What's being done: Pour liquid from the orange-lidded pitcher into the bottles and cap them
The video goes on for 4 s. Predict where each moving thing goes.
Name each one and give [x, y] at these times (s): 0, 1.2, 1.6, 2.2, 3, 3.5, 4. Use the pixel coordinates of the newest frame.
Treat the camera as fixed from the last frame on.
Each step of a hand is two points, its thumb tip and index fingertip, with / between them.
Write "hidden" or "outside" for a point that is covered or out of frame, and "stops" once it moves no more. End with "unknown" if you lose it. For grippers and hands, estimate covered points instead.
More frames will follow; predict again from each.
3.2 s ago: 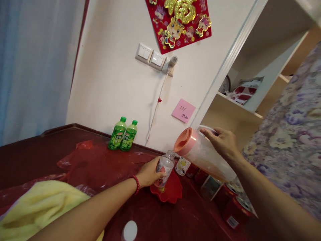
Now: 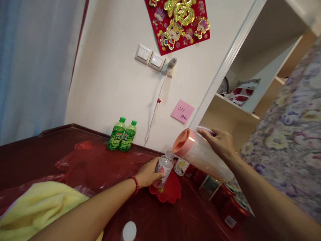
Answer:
orange-lidded translucent pitcher: [203, 155] [203, 155] [203, 155] [203, 155] [203, 155] [201, 157] [210, 177]
right hand: [198, 130]/[211, 141] [198, 130]/[211, 141] [198, 130]/[211, 141] [198, 130]/[210, 141] [198, 129]/[211, 140] [199, 133]/[210, 144] [238, 160]/[235, 175]

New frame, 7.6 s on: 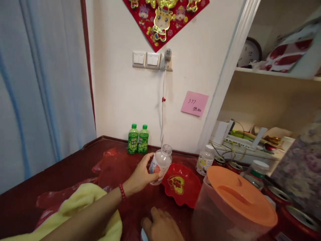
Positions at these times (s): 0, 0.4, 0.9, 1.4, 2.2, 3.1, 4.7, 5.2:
clear bottle with pink fruit label: [160, 165] [160, 164] [165, 178] [166, 181] [167, 179] [165, 177] [269, 142] [249, 160]
white bottle cap: [144, 235] [187, 172] [180, 176] [182, 181] hidden [181, 177] [306, 131] [262, 144]
left hand: [161, 174]/[158, 155] [159, 177]/[159, 155] [156, 189]/[167, 166] [153, 188]/[167, 166] [155, 189]/[168, 166] [154, 182]/[165, 162] unknown
right hand: [148, 224]/[145, 223] [189, 176]/[185, 160] [187, 181]/[176, 167] [172, 182]/[185, 177] unknown

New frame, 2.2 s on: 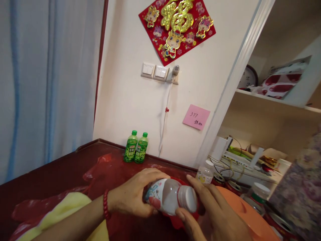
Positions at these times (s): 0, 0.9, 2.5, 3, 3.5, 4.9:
clear bottle with pink fruit label: [167, 196] [165, 193] [267, 164] [248, 181] [235, 168] [188, 169]
white bottle cap: hidden [186, 197] [307, 159] [264, 166] [253, 153] [194, 155]
left hand: [154, 207]/[170, 182] [153, 199]/[168, 177] unknown

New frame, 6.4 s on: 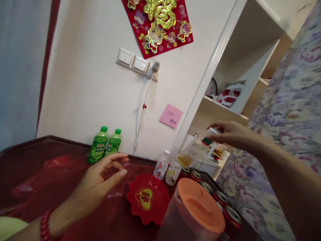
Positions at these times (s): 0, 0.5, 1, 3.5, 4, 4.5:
clear tea bottle with green neck band: [196, 150] [144, 158] [145, 164] [155, 160] stops
green plastic bottle: [98, 146] hidden hidden [118, 142] [132, 173] [127, 179]
green bottle cap: [104, 129] hidden hidden [131, 122] [150, 182] [147, 189]
left hand: [125, 168]/[125, 157] [94, 144]/[93, 132] [78, 139]/[79, 126] [123, 149]/[120, 131] [116, 179]/[139, 160] [117, 189]/[137, 167]
right hand: [206, 136]/[206, 134] [150, 143]/[153, 139] [150, 149]/[153, 147] unknown

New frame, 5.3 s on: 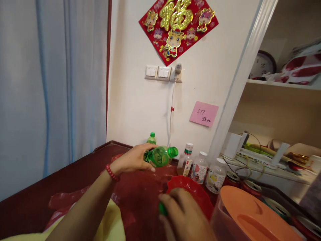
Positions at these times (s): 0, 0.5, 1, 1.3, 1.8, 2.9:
orange-lidded translucent pitcher: [248, 218] [248, 218] [248, 218] [248, 218] [256, 239] outside
green plastic bottle: [159, 157] [172, 164] [183, 182] stops
green bottle cap: [162, 208] hidden hidden hidden hidden [154, 233]
left hand: [156, 170]/[162, 149] [177, 173]/[175, 155] [190, 191]/[185, 170] [188, 188]/[184, 168] [188, 189]/[185, 168] [186, 191]/[184, 171]

